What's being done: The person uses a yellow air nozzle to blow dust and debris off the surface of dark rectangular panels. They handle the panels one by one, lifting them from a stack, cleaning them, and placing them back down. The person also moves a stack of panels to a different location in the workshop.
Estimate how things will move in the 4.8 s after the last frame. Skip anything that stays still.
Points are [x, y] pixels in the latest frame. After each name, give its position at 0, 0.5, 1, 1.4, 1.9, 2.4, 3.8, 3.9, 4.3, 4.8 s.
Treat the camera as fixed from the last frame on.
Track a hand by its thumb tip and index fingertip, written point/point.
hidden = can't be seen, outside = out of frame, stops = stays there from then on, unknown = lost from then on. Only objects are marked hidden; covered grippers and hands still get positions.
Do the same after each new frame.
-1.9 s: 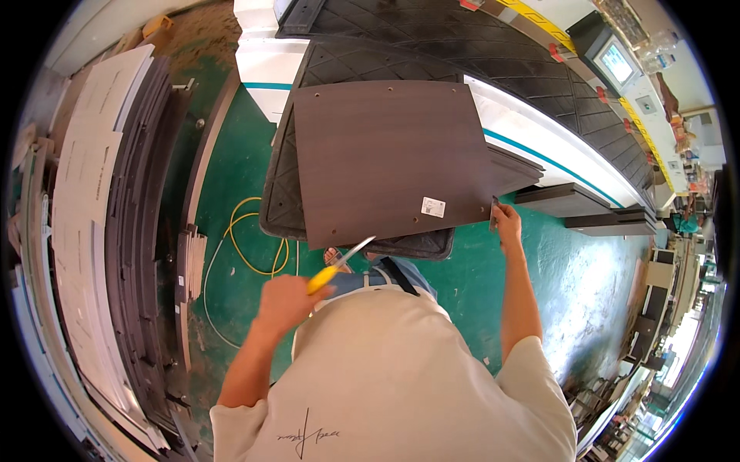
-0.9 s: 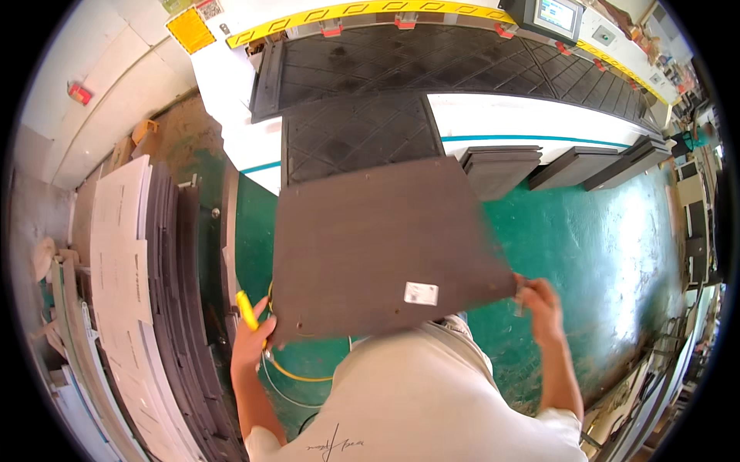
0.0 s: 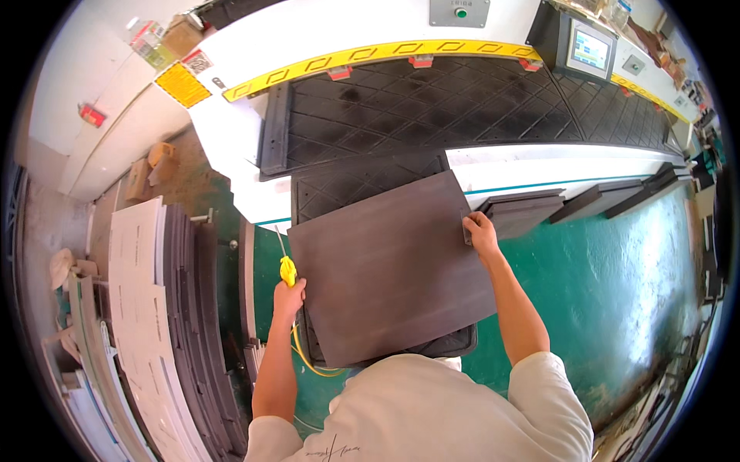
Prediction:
yellow air nozzle with hose: [287, 270] [291, 320] [287, 373] [309, 368] [314, 407] [308, 388] [292, 375] [300, 368] stops
small metal scraper blade: [467, 231] [463, 200] [458, 171] [414, 184] [354, 203] [297, 223] [331, 307] [352, 260] [453, 159] [477, 232]
left hand: [304, 280]/[301, 288] [310, 326]/[299, 319] [303, 377]/[303, 378] [322, 371]/[322, 370] [328, 405]/[330, 407] [321, 387]/[322, 387] [306, 371]/[309, 376] [312, 364]/[315, 371] [324, 364]/[326, 372] [320, 361]/[324, 372]
right hand: [464, 219]/[463, 220] [357, 218]/[360, 217] [460, 173]/[463, 174] [315, 223]/[317, 226] [332, 216]/[332, 221] [303, 225]/[302, 224] [339, 308]/[341, 307] [356, 264]/[358, 264] [455, 160]/[455, 158] [485, 239]/[479, 238]

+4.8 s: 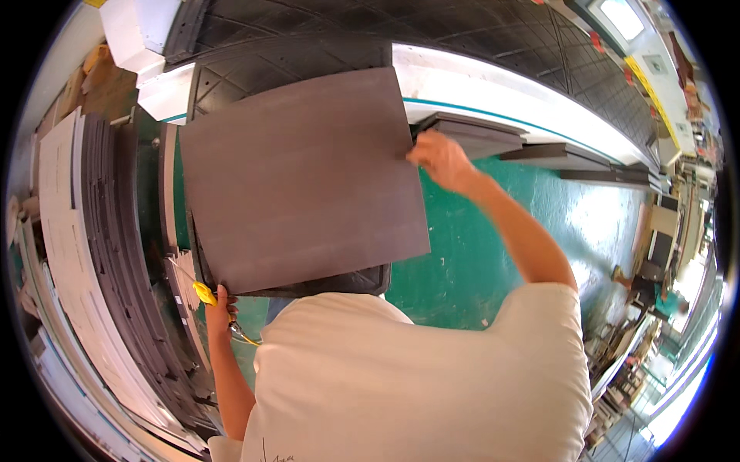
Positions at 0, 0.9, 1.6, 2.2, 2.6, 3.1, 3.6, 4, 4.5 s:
yellow air nozzle with hose: [205, 293] [205, 293] [202, 292] [200, 288] [210, 281] [184, 305] [199, 316] [220, 312] [229, 185]
small metal scraper blade: [412, 150] [392, 49] hidden hidden [417, 240] [338, 269] [267, 292] [312, 243] [463, 83]
left hand: [220, 285]/[227, 295] [220, 287]/[224, 296] [221, 287]/[225, 297] [218, 285]/[222, 296] [229, 285]/[231, 294] [187, 315]/[185, 310] [205, 324]/[196, 317] [229, 325]/[214, 322] [243, 193]/[218, 212]
right hand: [420, 161]/[413, 158] [394, 62]/[389, 60] [430, 236]/[423, 233] [409, 251]/[409, 251] [419, 240]/[421, 240] [221, 303]/[218, 300] [264, 294]/[269, 290] [308, 247]/[313, 244] [461, 83]/[465, 84]

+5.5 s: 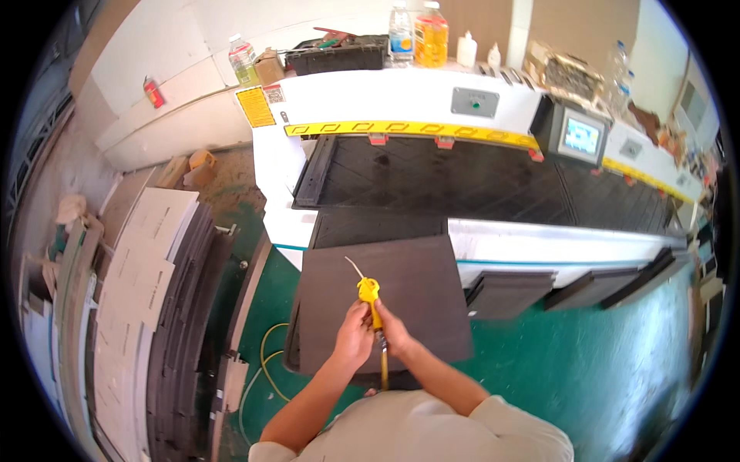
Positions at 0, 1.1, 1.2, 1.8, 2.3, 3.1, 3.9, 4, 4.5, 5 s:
dark brown rectangular panel with white label: [384, 303] [374, 302] [381, 306] [385, 233] [395, 273] [397, 260] [408, 234] stops
yellow air nozzle with hose: [369, 293] [526, 384] [534, 380] [526, 341] [523, 275] [406, 205] [495, 245] [510, 261] [440, 252] [519, 246]
left hand: [359, 305]/[370, 298] [437, 352]/[449, 330] [443, 356]/[457, 331] [423, 179]/[404, 163] [425, 212]/[416, 203] [420, 318]/[392, 290] [424, 285]/[395, 258] [425, 282]/[394, 256] [383, 279]/[344, 258] [467, 216]/[459, 200]
right hand: [377, 303]/[361, 306] [535, 386]/[521, 393] [544, 379]/[530, 387] [526, 348]/[526, 346] [533, 283]/[521, 292] [415, 213]/[419, 222] [503, 247]/[505, 251] [516, 267]/[519, 267] [456, 256]/[457, 259] [519, 257]/[517, 264]

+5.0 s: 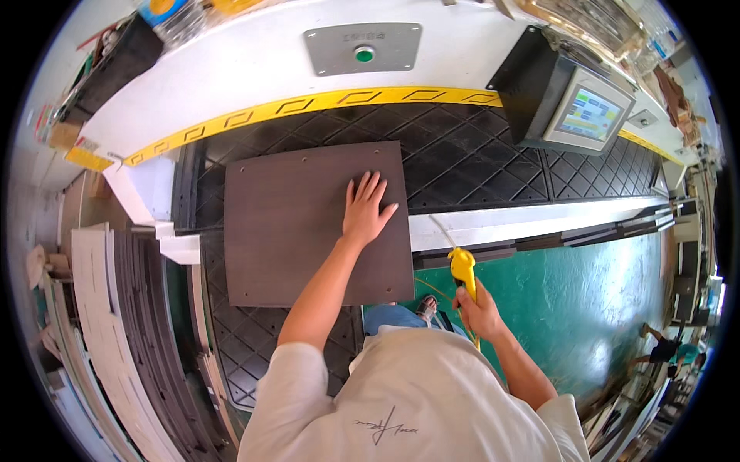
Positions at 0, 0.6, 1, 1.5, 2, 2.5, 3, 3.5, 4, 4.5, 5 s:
dark brown rectangular panel with white label: [317, 225] [320, 227] [316, 230] [311, 225] [304, 179] [308, 155] [308, 157] [304, 158] [312, 165] stops
yellow air nozzle with hose: [462, 268] [477, 298] [439, 217] [297, 255] [432, 256] [422, 262] [414, 155] [422, 190] [549, 292] [500, 364] [481, 375]
left hand: [392, 205]/[379, 181] [377, 142]/[371, 139] [339, 294]/[317, 282] [354, 293]/[309, 280] [344, 243]/[299, 230] [338, 209]/[297, 195] [339, 208]/[293, 197] [339, 209]/[293, 196] [344, 238]/[316, 225] [448, 395]/[444, 391] [443, 398]/[444, 388]
right hand: [459, 291]/[458, 292] [474, 317]/[469, 312] [436, 236]/[435, 243] [306, 272]/[315, 272] [435, 277]/[436, 276] [431, 281]/[421, 276] [399, 215]/[396, 175] [424, 241]/[417, 218] [531, 311]/[527, 304] [497, 374]/[495, 370] [484, 387]/[482, 380]

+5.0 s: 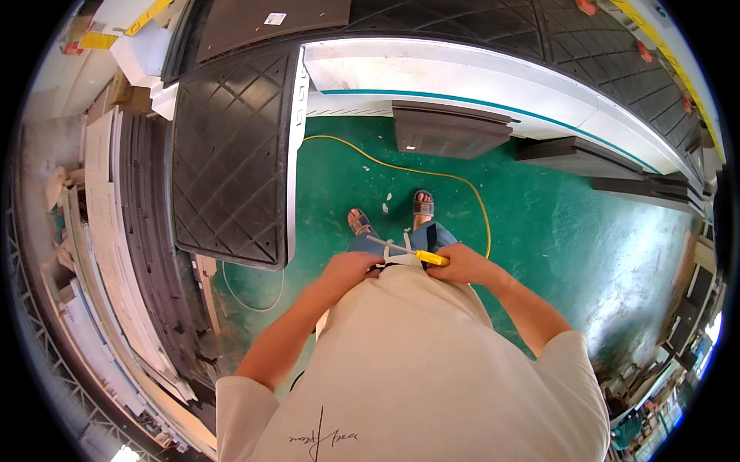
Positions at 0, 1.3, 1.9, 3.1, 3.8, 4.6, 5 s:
yellow air nozzle with hose: [430, 258] [394, 237] [521, 292] [388, 241] [383, 240] [516, 193] [512, 196]
left hand: [377, 274]/[382, 261] [385, 259]/[392, 249] [221, 320]/[233, 311] [325, 269]/[337, 278] [365, 286]/[362, 253] [351, 187]/[348, 185] [291, 74]/[276, 58]
right hand: [429, 274]/[433, 267] [392, 262]/[394, 252] [501, 320]/[496, 289] [364, 268]/[362, 267] [366, 263]/[371, 267] [530, 208]/[498, 197] [521, 214]/[483, 215]

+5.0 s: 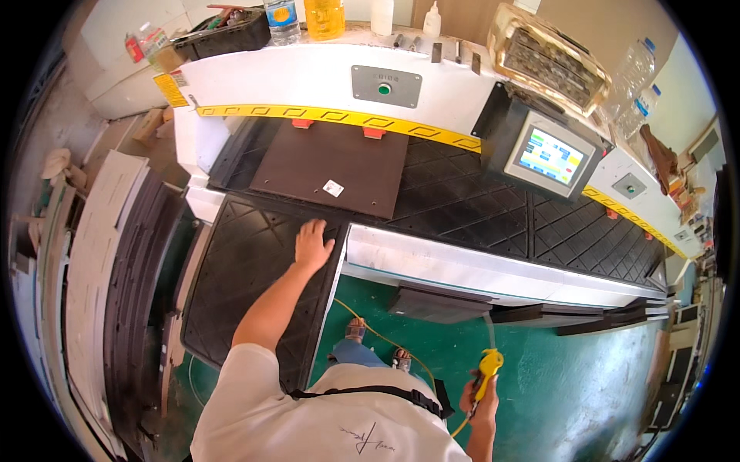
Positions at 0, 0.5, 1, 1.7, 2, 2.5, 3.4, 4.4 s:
dark brown rectangular panel with white label: [333, 165] [333, 165] [333, 165] [333, 165] [333, 165] [338, 171] [361, 248] [361, 248]
yellow air nozzle with hose: [490, 365] [465, 382] [436, 366] [444, 380] [513, 384] [434, 365] [352, 231] [393, 302]
left hand: [334, 242]/[326, 223] [345, 225]/[328, 197] [343, 234]/[328, 196] [330, 237]/[326, 192] [330, 234]/[325, 191] [339, 231]/[331, 207] [281, 220]/[278, 204] [276, 224]/[275, 211]
right hand: [496, 377]/[468, 378] [478, 389]/[452, 399] [456, 370]/[434, 387] [461, 388]/[440, 400] [504, 391]/[479, 395] [441, 373]/[421, 371] [351, 236]/[357, 252] [387, 316]/[388, 313]

